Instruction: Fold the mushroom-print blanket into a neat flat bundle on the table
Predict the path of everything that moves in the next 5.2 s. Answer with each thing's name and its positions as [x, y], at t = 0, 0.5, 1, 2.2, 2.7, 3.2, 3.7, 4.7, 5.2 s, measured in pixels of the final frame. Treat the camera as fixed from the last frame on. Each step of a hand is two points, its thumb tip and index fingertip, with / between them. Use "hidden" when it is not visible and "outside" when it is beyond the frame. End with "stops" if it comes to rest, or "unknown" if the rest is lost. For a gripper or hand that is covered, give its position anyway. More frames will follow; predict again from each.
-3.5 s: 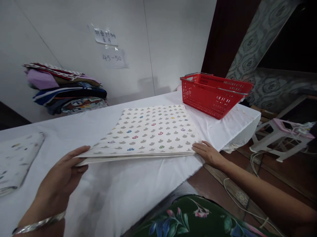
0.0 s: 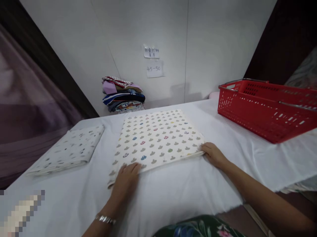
left hand: [135, 174]/[141, 167] [170, 162]/[171, 160] [169, 160]/[172, 160] [171, 162]/[172, 163] [169, 160]/[172, 160] [171, 162]/[171, 161] [168, 162]/[170, 164] [171, 161]/[170, 162] [171, 162]/[173, 161]
right hand: [206, 152]/[200, 152] [204, 157]/[193, 153] [182, 158]/[178, 159] stops

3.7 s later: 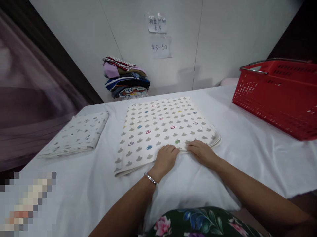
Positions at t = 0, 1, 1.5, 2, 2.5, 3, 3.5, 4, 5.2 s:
right hand: [191, 149]/[187, 151] [189, 150]/[187, 152] [189, 149]/[187, 150] [189, 149]/[186, 149] [189, 153]/[186, 152] [188, 153]/[186, 152] [224, 134]/[223, 137] [217, 133]/[220, 136] [215, 134]/[220, 137]

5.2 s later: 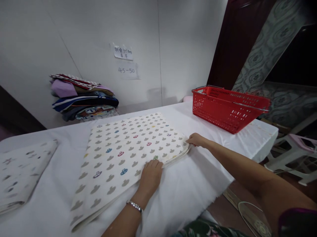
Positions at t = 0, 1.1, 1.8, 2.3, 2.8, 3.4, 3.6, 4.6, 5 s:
right hand: [186, 142]/[191, 143] [186, 143]/[192, 143] [188, 145]/[193, 146] [188, 144]/[192, 145] [188, 144]/[193, 146] [188, 142]/[191, 144] [190, 143]/[192, 144] [193, 151]/[189, 153] [191, 153]/[186, 153]

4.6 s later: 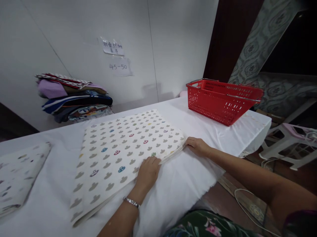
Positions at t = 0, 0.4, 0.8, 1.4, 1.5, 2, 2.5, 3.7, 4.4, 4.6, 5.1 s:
right hand: [188, 146]/[184, 147] [186, 147]/[181, 147] [188, 148]/[185, 149] [189, 148]/[187, 150] [189, 148]/[187, 149] [188, 148]/[185, 149] [187, 149]/[183, 148] [186, 149]/[182, 150] [173, 161]/[170, 160] [170, 163]/[167, 162] [164, 166]/[164, 166]

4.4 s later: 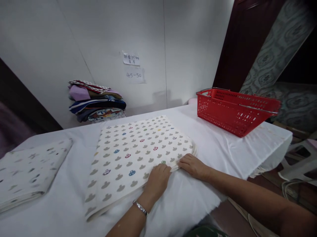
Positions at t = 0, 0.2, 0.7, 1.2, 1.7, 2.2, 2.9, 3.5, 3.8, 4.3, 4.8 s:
cream mushroom-print blanket: [141, 149] [141, 150] [141, 152] [148, 151] stops
left hand: [169, 172]/[171, 172] [169, 172]/[171, 172] [168, 174]/[169, 173] [164, 179]/[166, 176] [123, 206]/[125, 199] [136, 189]/[138, 188] [138, 189]/[143, 187] [141, 191]/[145, 189] [138, 192]/[144, 191] [146, 187]/[148, 189] [144, 186]/[148, 185]
right hand: [182, 168]/[178, 166] [178, 170]/[175, 169] [172, 172]/[171, 173] [172, 175]/[169, 173] [172, 174]/[168, 172] stops

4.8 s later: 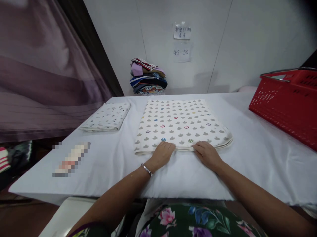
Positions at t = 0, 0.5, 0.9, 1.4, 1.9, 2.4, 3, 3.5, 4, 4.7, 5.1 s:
left hand: [170, 149]/[174, 150] [179, 148]/[181, 150] [181, 149]/[181, 152] [177, 149]/[181, 150] [173, 152]/[175, 151] [171, 149]/[175, 150] [170, 149]/[174, 150] [170, 151]/[175, 150] [171, 150]/[173, 151] [168, 153]/[174, 152] [171, 153]/[177, 151]

